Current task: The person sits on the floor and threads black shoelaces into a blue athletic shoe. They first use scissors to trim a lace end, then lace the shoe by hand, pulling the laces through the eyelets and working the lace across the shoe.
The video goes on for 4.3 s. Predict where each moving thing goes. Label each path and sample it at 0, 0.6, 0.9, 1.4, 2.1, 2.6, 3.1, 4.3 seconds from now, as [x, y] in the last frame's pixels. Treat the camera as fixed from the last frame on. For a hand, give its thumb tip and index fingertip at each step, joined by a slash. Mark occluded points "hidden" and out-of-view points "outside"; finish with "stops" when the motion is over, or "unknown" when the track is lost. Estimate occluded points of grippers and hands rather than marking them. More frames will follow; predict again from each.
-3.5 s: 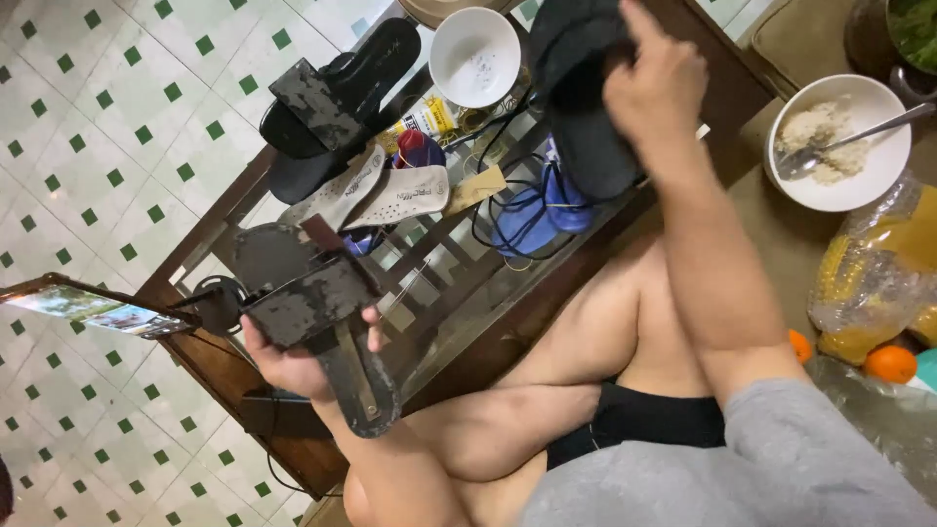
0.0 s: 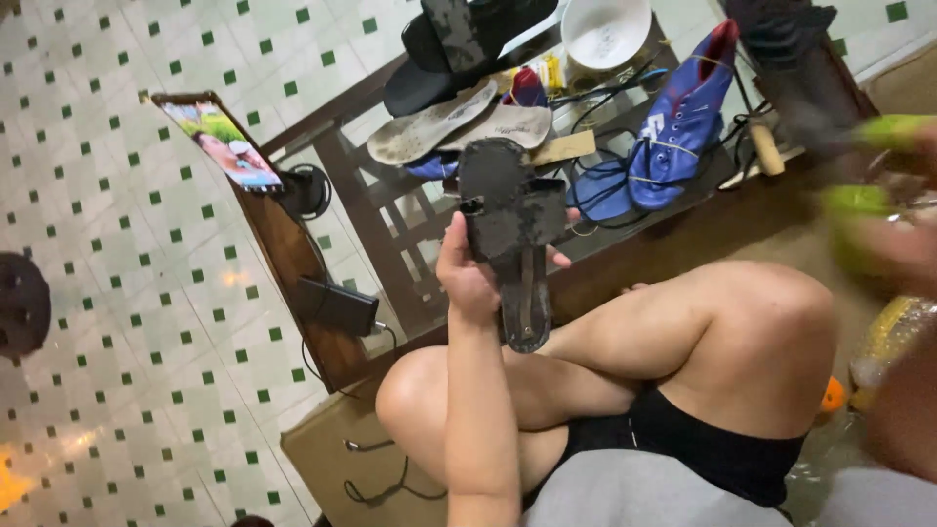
worn black slide sandal with narrow sole: [512, 234] [523, 234] [525, 237] [534, 237] [534, 241] stops
scissors with lime green handles: [864, 168] [574, 148] [581, 153] [588, 155] [602, 151] [595, 165] [600, 162] [590, 163]
left hand: [459, 216]/[515, 175] [471, 192]/[534, 182] [476, 195]/[546, 184] [489, 199]/[560, 196] [494, 201]/[559, 196] [496, 207]/[558, 200] [495, 208]/[556, 199] [496, 198]/[558, 194]
right hand: [831, 216]/[828, 162] [591, 186]/[603, 133] [603, 185]/[613, 142] [613, 182]/[619, 150] [631, 180]/[632, 157] [615, 204]/[625, 157] [629, 189]/[627, 163] [614, 192]/[626, 157]

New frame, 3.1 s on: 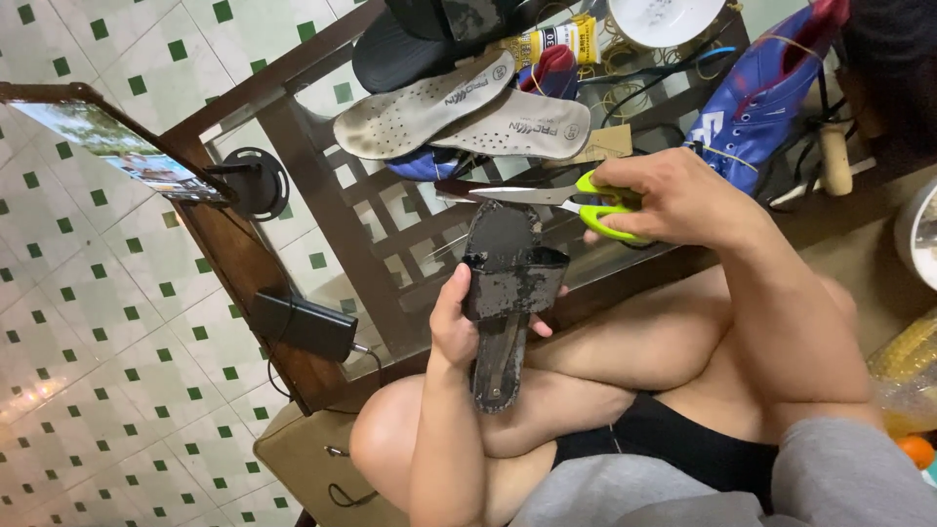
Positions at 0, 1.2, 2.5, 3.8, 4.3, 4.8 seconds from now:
scissors with lime green handles: [568, 199] [556, 199] [570, 206] [584, 202] [588, 187] [566, 191]
left hand: [462, 264]/[526, 246] [462, 253]/[527, 240] [476, 262]/[534, 272] [490, 282]/[527, 260] [476, 265]/[524, 254] [458, 244]/[530, 248]
right hand: [602, 225]/[597, 197] [586, 228]/[594, 191] [609, 238]/[606, 205] [629, 229]/[631, 196] [614, 234]/[615, 175] [592, 227]/[600, 165]

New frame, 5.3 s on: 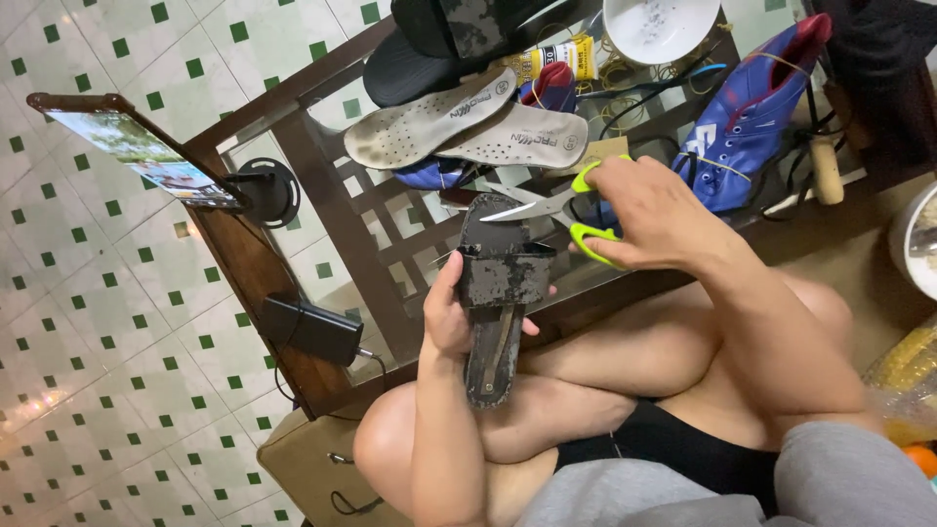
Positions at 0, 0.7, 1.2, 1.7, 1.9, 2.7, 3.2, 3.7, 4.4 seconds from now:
worn black slide sandal with narrow sole: [499, 296] [500, 295] [502, 300] [501, 299] [501, 298] [497, 300] [500, 298] [497, 299] [454, 272]
left hand: [452, 244]/[522, 246] [452, 247]/[519, 243] [455, 245]/[527, 255] [456, 249]/[524, 254] [455, 249]/[524, 255] [463, 265]/[517, 272] [462, 261]/[518, 272] [464, 265]/[517, 279] [395, 250]/[457, 224]
right hand: [584, 243]/[586, 185] [582, 237]/[588, 187] [574, 228]/[583, 194] [584, 227]/[589, 196] [578, 238]/[581, 186] [574, 233]/[581, 205] [579, 246]/[575, 197] [591, 232]/[588, 204] [586, 226]/[585, 200]

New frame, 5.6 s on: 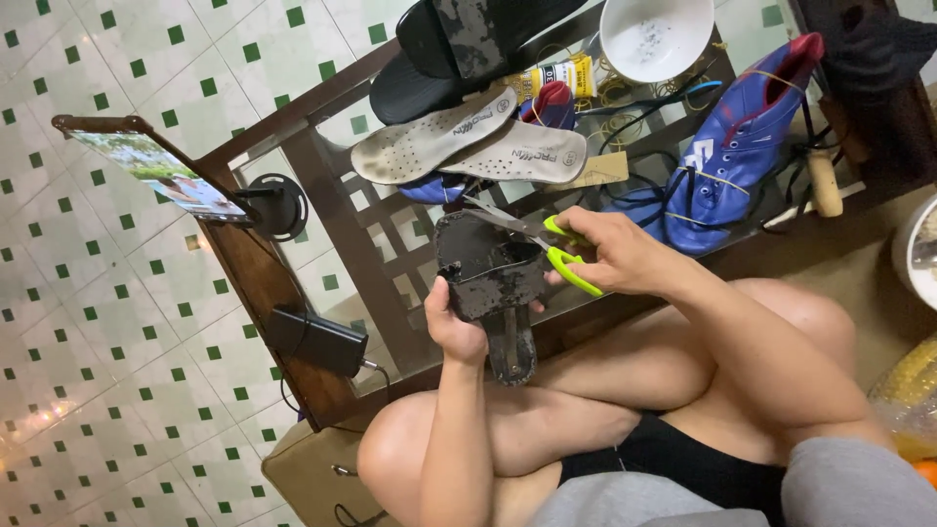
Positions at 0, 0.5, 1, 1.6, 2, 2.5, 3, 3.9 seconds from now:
worn black slide sandal with narrow sole: [495, 290] [490, 289] [499, 289] [495, 288] [494, 287] [475, 276] [472, 273] [509, 289]
left hand: [445, 277]/[477, 246] [433, 280]/[457, 251] [439, 276]/[466, 253] [441, 273]/[469, 247] [437, 273]/[468, 247] [427, 266]/[448, 231] [422, 263]/[438, 235] [513, 247]/[480, 224]
right hand: [551, 279]/[553, 240] [558, 283]/[558, 238] [552, 285]/[549, 247] [544, 282]/[545, 254] [544, 280]/[544, 258] [561, 272]/[565, 245] [561, 261]/[559, 230] [570, 249]/[565, 228]

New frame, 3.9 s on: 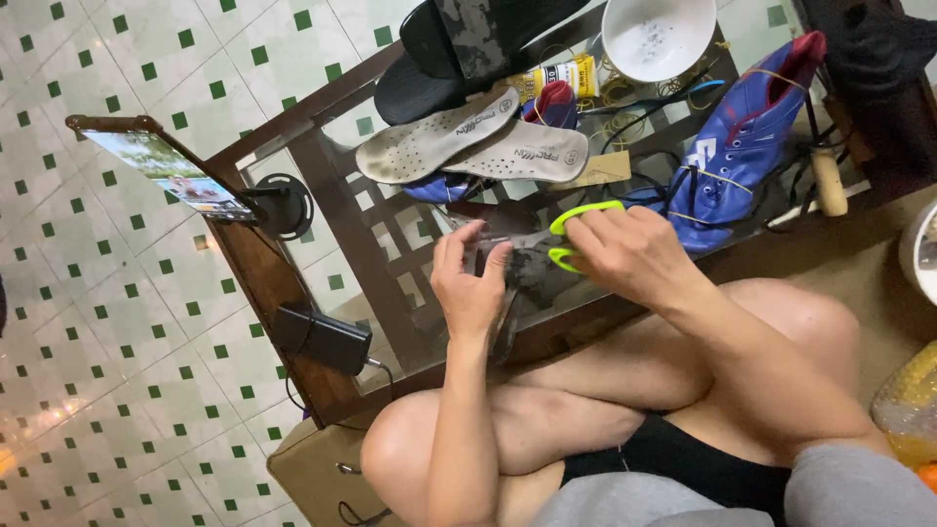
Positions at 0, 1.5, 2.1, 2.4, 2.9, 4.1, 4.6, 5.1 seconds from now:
scissors with lime green handles: [545, 242] [554, 215] [577, 206] [583, 206] [593, 231] [581, 270] [593, 276] [593, 276]
blue athletic shoe with black laces: [552, 107] [552, 107] [552, 107] [552, 107] [552, 107] [552, 107] [496, 159] [540, 181]
pair of dirty white insoles: [467, 143] [467, 143] [467, 143] [467, 143] [467, 143] [434, 147] [372, 158] [362, 163]
thin metal tool: [445, 222] [445, 224] [399, 227] [400, 229] [406, 276] stops
left hand: [516, 243]/[484, 221] [460, 236]/[454, 250] [407, 254]/[402, 253] [405, 256]/[401, 259] [540, 301]/[453, 242] [432, 185]/[459, 136] [394, 191]/[406, 148] [422, 170]/[396, 142]
right hand: [573, 246]/[568, 225] [592, 228]/[591, 200] [596, 238]/[607, 201] [602, 242]/[619, 212] [606, 254]/[620, 229] [561, 255]/[576, 261] [544, 166]/[539, 120] [618, 196]/[623, 164]

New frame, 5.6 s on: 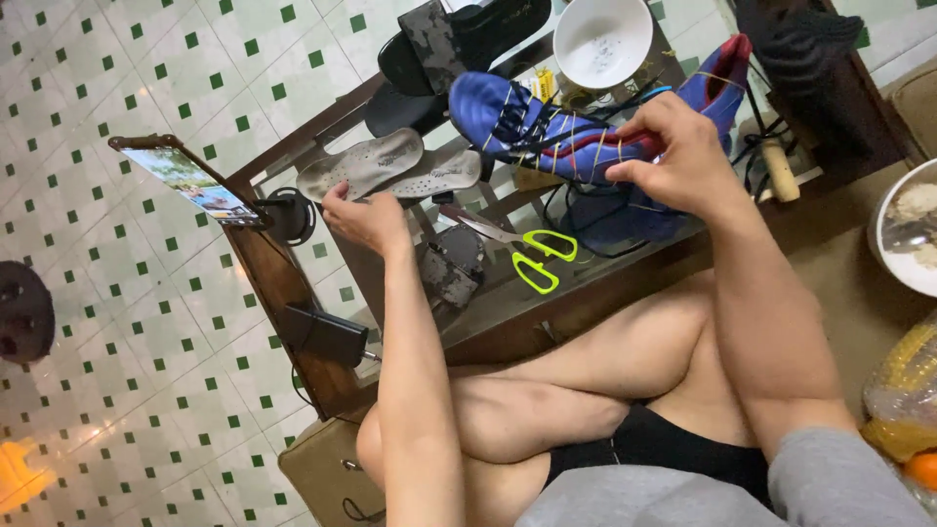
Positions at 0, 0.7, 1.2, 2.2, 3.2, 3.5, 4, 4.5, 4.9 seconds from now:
blue athletic shoe with black laces: [549, 135] [463, 209] [439, 267] [444, 201] [476, 180] [481, 176] [486, 179] [510, 207] [524, 207]
pair of dirty white insoles: [381, 168] [379, 148] stops
left hand: [373, 200]/[347, 186] [464, 216]/[471, 178] [447, 251]/[437, 217] [479, 217]/[471, 205] [489, 225]/[477, 194] [496, 221]/[497, 194] [495, 209]/[509, 221] [512, 258]/[526, 230] [535, 255]/[533, 235]
right hand: [614, 174]/[625, 138] [528, 246]/[527, 201] [511, 238]/[512, 241] [572, 148]/[571, 152] [521, 244]/[526, 249] [522, 260]/[530, 257] [524, 269]/[527, 262] [531, 181]/[525, 181] [527, 210]/[529, 206]

